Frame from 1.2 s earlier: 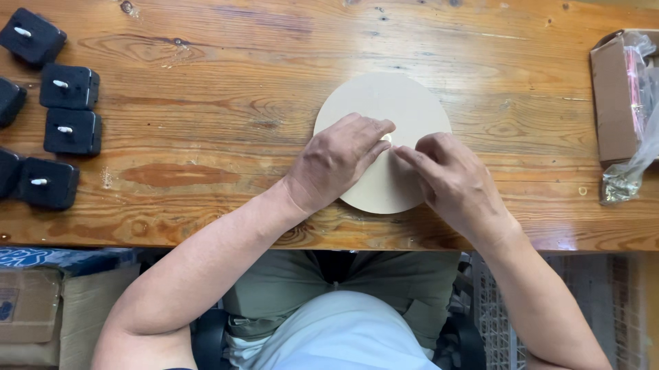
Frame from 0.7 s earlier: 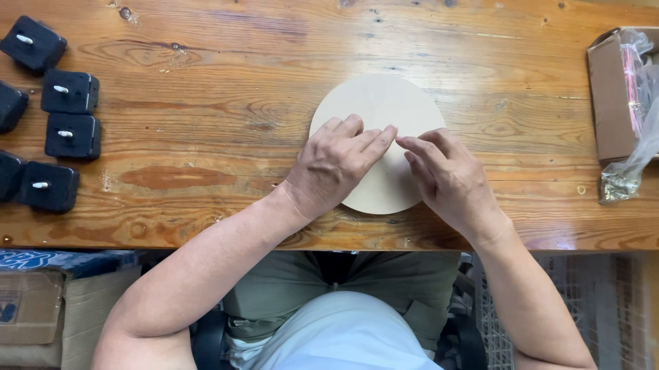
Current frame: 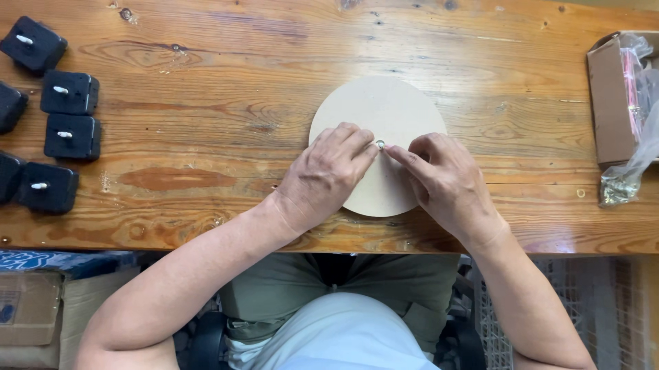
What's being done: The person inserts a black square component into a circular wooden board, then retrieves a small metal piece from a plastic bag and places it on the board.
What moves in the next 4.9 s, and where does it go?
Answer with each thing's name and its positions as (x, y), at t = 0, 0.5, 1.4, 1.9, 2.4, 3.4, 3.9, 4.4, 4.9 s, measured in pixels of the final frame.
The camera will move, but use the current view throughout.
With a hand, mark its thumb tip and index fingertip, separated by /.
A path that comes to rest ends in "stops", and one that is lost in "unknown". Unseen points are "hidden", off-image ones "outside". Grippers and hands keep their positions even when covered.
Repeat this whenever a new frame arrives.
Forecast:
left hand: (370, 155)/(371, 153) (369, 159)/(375, 154) (365, 167)/(378, 155) (358, 168)/(379, 150) (358, 168)/(378, 151) (348, 141)/(333, 106) (349, 142)/(334, 108) stops
right hand: (410, 162)/(391, 151) (410, 164)/(387, 150) (410, 160)/(385, 150) (411, 163)/(383, 150) (407, 149)/(401, 137) (390, 142)/(386, 128) (382, 145)/(376, 134) (388, 149)/(380, 122) (385, 150)/(370, 120)

